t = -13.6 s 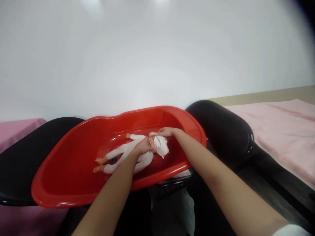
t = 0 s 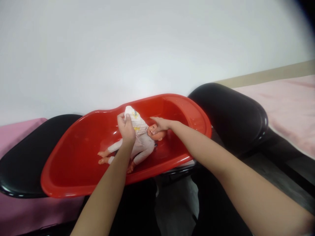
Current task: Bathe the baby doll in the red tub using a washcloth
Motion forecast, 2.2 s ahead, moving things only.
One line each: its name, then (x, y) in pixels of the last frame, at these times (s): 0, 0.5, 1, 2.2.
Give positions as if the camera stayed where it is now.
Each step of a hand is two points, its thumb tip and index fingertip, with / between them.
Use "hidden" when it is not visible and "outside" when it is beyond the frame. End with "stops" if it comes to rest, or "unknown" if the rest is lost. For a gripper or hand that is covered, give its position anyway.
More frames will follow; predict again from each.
white patterned washcloth: (136, 121) (135, 127) (134, 130) (149, 120)
left hand: (126, 115)/(127, 114) (121, 114)/(124, 113) (125, 112)/(136, 115) (138, 125)/(138, 124)
right hand: (153, 135)/(149, 119) (149, 127)/(142, 116) (147, 124)/(144, 121) (162, 111)/(156, 108)

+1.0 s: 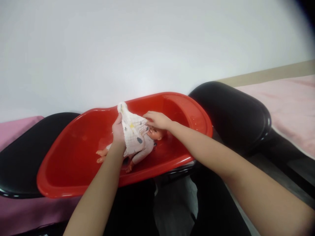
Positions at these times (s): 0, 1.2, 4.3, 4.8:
white patterned washcloth: (132, 129) (148, 119) (145, 128) (147, 124)
left hand: (124, 111)/(135, 113) (137, 124)/(137, 123) unknown
right hand: (146, 123)/(143, 120) (162, 110)/(156, 106) (148, 123)/(147, 119) (148, 115)/(151, 118)

